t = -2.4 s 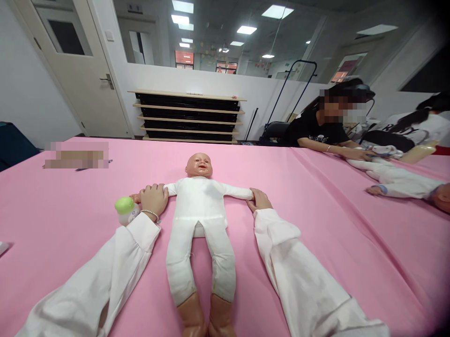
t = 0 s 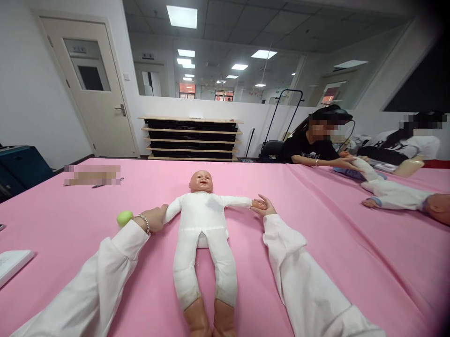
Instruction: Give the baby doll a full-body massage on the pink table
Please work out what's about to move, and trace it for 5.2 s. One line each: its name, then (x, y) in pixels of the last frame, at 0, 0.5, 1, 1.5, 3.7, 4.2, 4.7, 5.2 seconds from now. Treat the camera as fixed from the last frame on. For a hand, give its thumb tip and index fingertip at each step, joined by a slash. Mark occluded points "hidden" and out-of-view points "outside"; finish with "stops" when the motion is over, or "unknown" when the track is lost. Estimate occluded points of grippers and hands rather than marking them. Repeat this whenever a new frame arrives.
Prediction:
left hand: (160, 228)/(169, 211) (169, 205)/(166, 198) (176, 182)/(169, 176) (185, 185)/(182, 181) (181, 207)/(179, 195) (183, 185)/(183, 179) (184, 186)/(182, 181) (174, 215)/(181, 209)

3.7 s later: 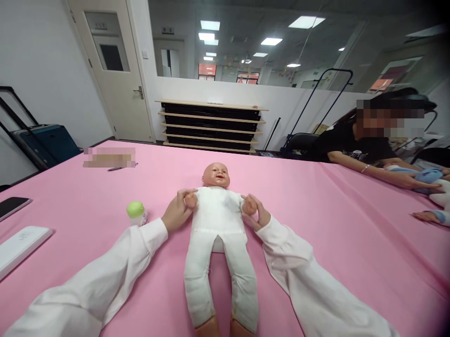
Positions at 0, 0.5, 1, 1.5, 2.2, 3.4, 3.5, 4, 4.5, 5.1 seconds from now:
left hand: (194, 204)/(193, 190) (197, 178)/(198, 171) (198, 179)/(197, 173) (186, 213)/(194, 206) (179, 229)/(193, 223) (197, 177)/(197, 174) (197, 177)/(197, 175) (193, 194)/(193, 181) (182, 228)/(194, 227) (196, 178)/(194, 168)
right hand: (242, 206)/(249, 187) (236, 179)/(235, 175) (231, 182)/(231, 175) (246, 225)/(241, 213) (255, 239)/(244, 229) (233, 180)/(233, 177) (231, 180)/(232, 178) (242, 202)/(244, 185) (257, 238)/(246, 230) (235, 179)/(236, 172)

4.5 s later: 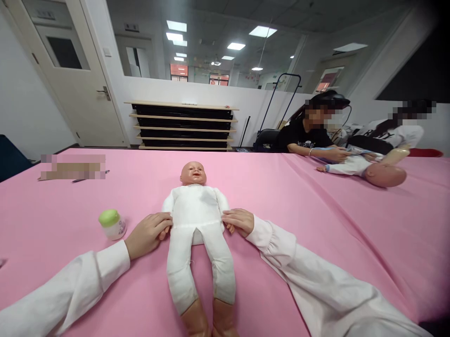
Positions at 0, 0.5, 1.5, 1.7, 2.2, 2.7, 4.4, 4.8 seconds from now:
left hand: (162, 228)/(174, 225) (173, 178)/(171, 168) (162, 227)/(172, 221) (162, 233)/(172, 226) (142, 186)/(139, 186) (151, 178)/(140, 174) (155, 185)/(139, 178) (180, 189)/(185, 174)
right hand: (232, 224)/(222, 219) (211, 175)/(212, 168) unknown

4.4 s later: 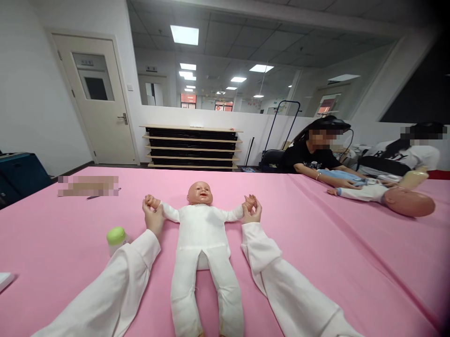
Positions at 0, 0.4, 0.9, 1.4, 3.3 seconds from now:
left hand: (162, 204)/(147, 197) (186, 209)/(191, 194) (178, 207)/(171, 192) (155, 209)/(139, 206) (182, 212)/(182, 196)
right hand: (244, 204)/(254, 197) (213, 213)/(204, 209) (231, 206)/(229, 197) (229, 198)/(231, 191) (216, 215)/(211, 208)

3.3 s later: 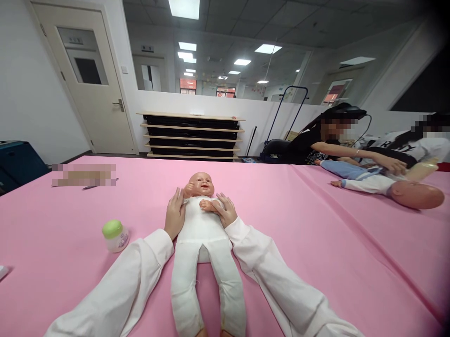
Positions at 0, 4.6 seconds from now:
left hand: (183, 204)/(182, 188) (169, 200)/(154, 190)

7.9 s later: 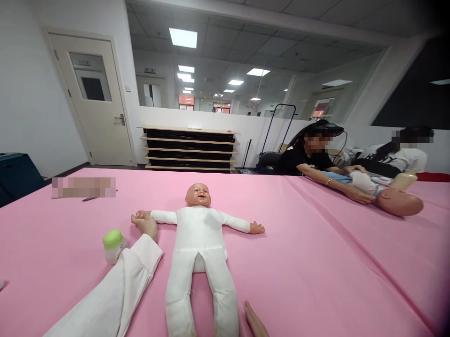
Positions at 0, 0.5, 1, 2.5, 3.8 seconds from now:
left hand: (147, 213)/(134, 214) (149, 214)/(137, 215) (174, 198)/(169, 185) (173, 196)/(170, 190) (165, 196)/(160, 189)

